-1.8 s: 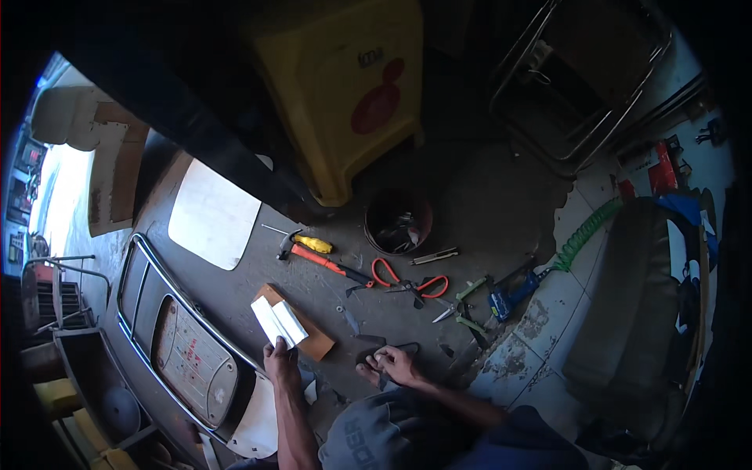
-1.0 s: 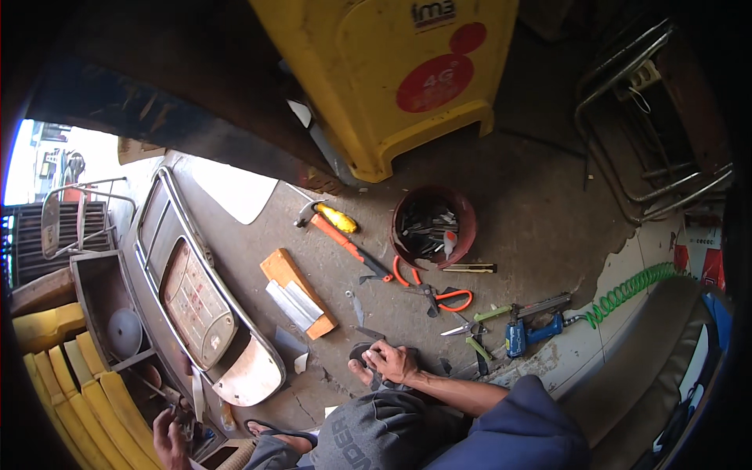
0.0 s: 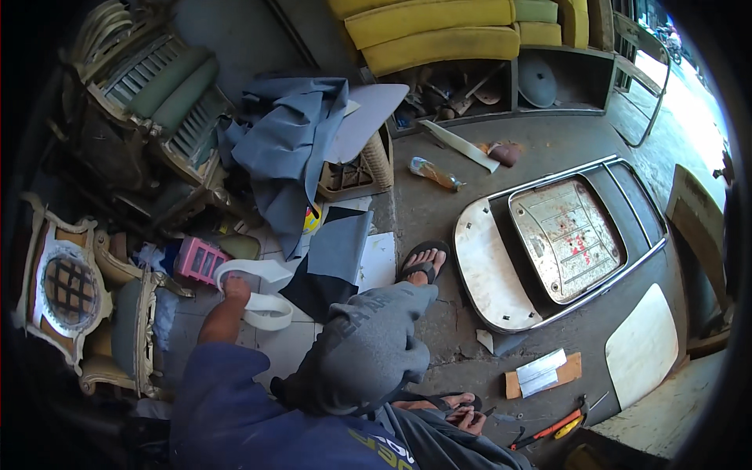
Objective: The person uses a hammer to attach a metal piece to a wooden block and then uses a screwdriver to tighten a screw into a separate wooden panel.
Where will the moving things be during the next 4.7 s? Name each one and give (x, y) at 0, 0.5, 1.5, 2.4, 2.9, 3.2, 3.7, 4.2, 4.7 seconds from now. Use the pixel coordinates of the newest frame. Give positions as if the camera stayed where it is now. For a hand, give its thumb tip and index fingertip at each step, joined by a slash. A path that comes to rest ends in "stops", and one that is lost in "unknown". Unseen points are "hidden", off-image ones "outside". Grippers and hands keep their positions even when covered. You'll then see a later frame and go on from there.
cream hinged plastic box: hidden hidden hidden (282, 280) (446, 315) (448, 323) (450, 318) stops
looped white foam strip: (261, 294) (281, 279) (314, 299) stops
left hand: (244, 287)/(243, 289) (321, 282)/(324, 271) (268, 230)/(260, 220) (284, 294)/(266, 283) (420, 331)/(435, 293) (428, 302)/(432, 307) (432, 310)/(444, 299) (423, 345)/(441, 341) (443, 342)/(461, 333)
right hand: (472, 410)/(471, 413) (525, 340)/(525, 346) (609, 276)/(608, 275) (524, 330)/(534, 322) (448, 348)/(460, 339) (469, 383)/(478, 378) (454, 390)/(460, 392) (458, 386)/(464, 388) (459, 386)/(465, 387)

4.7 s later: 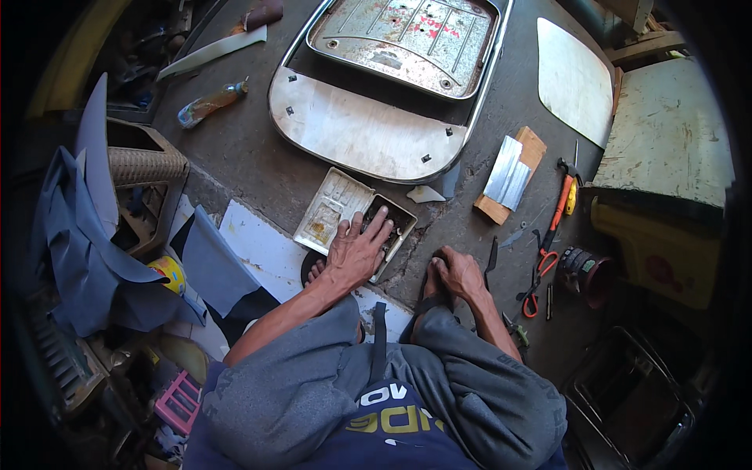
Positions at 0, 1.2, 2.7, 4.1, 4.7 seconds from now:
cream hinged plastic box: (357, 220) (357, 220) (359, 229) (370, 223) (216, 375)
left hand: (380, 250)/(386, 225) (375, 249)/(381, 222) (327, 239)/(321, 217) (381, 256)/(365, 219) (247, 372)/(216, 383)
right hand: (437, 262)/(441, 255) (439, 259)/(443, 253) (408, 251)/(408, 221) (389, 240)/(389, 238) (314, 245)/(324, 228)

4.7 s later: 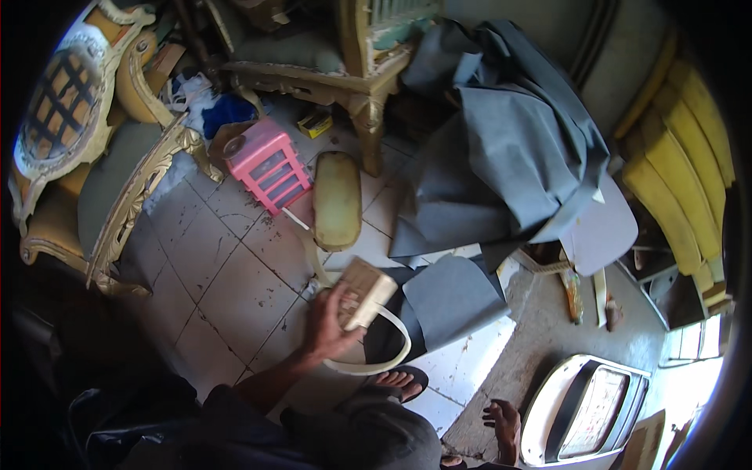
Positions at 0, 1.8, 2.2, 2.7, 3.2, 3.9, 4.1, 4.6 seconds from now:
cream hinged plastic box: (363, 294) (217, 223) stops
round tin of nails: hidden (339, 121) (332, 137) (325, 154) (310, 247) (317, 263) stops
crumpled brown rag: hidden hidden hidden (329, 149) (328, 252) (299, 192) (317, 202) (328, 203)
long metal bolt: hidden hidden hidden hidden (313, 241) (254, 271) stops
left hand: (358, 329)/(344, 285) (315, 198)/(314, 185) (363, 115)/(354, 104) (337, 176)/(328, 178) (332, 281)/(328, 266) (297, 198)/(295, 189) (318, 225)/(315, 198) (313, 261)/(314, 248)

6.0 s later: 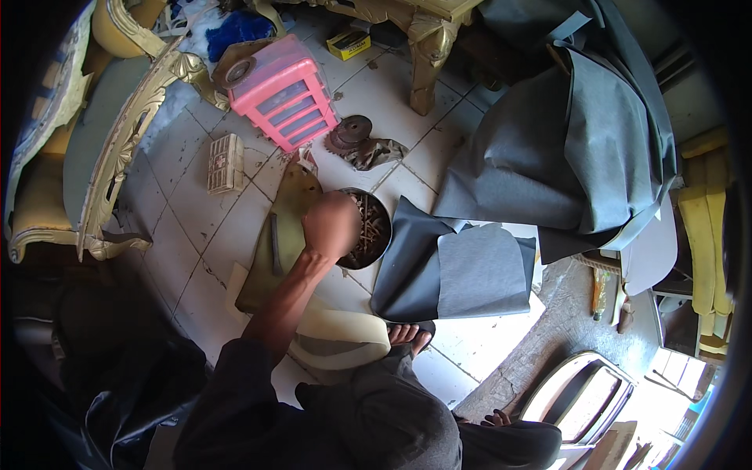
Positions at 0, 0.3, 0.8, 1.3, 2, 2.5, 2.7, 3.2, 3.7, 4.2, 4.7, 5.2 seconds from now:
thin metal nail: hidden hidden hidden hidden hidden (356, 194) (406, 277) (483, 409) (510, 458) (504, 455) (498, 461) (497, 461)
left hand: (352, 210)/(350, 203) (341, 214)/(339, 209) (330, 206)/(328, 194) (344, 224)/(344, 218) (352, 229)/(344, 225) (347, 195)/(352, 195) (392, 221)/(404, 208) (583, 415)/(586, 404) (507, 462)/(513, 454) (501, 460)/(503, 455) stops

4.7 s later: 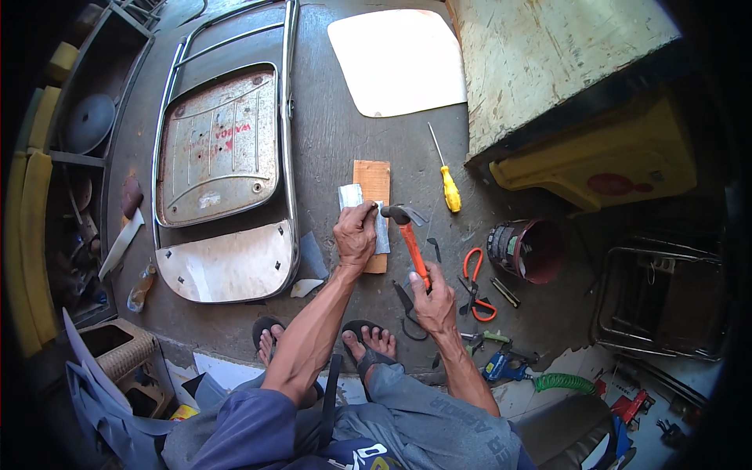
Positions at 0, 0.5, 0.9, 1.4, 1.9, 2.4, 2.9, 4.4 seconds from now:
orange-handled claw hammer: (415, 253) (414, 238) (413, 243) (410, 246) (406, 275) (403, 277) (423, 271) (428, 257)
thin metal nail: (377, 206) (380, 205) hidden hidden hidden (362, 195) (372, 218) (379, 218)
right hand: (416, 275)/(423, 262) (413, 260)/(420, 248) (416, 267)/(426, 252) (411, 272)/(421, 257) (407, 296)/(416, 290) (401, 297)/(409, 297) (419, 293)/(421, 296) (422, 281)/(429, 270)

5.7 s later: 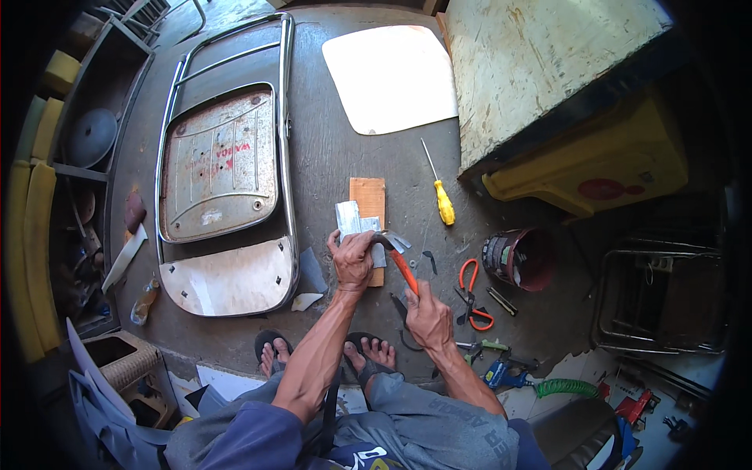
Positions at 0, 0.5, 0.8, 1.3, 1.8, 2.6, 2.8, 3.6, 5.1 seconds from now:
orange-handled claw hammer: (407, 274) (416, 277) (400, 297) (422, 295) (416, 286) (417, 288) (416, 288) (427, 299) (420, 300)
thin metal nail: hidden (376, 234) (374, 233) (376, 244) (379, 245) (380, 247) (380, 248) (379, 255) (383, 254)
left hand: (371, 239)/(374, 233) (371, 238)/(374, 233) (371, 237)/(374, 230) (374, 248)/(374, 243) (374, 250)/(378, 242) (374, 253)/(381, 246) (372, 253)/(379, 245) (375, 258)/(377, 253) (377, 263)/(384, 256)
right hand: (410, 295)/(417, 285) (414, 300)/(422, 295) (399, 314)/(408, 312) (418, 314)/(420, 316) (414, 307)/(420, 299) (418, 308)/(427, 298) (414, 310)/(423, 302) (424, 318)/(425, 322) (417, 320)/(425, 315)

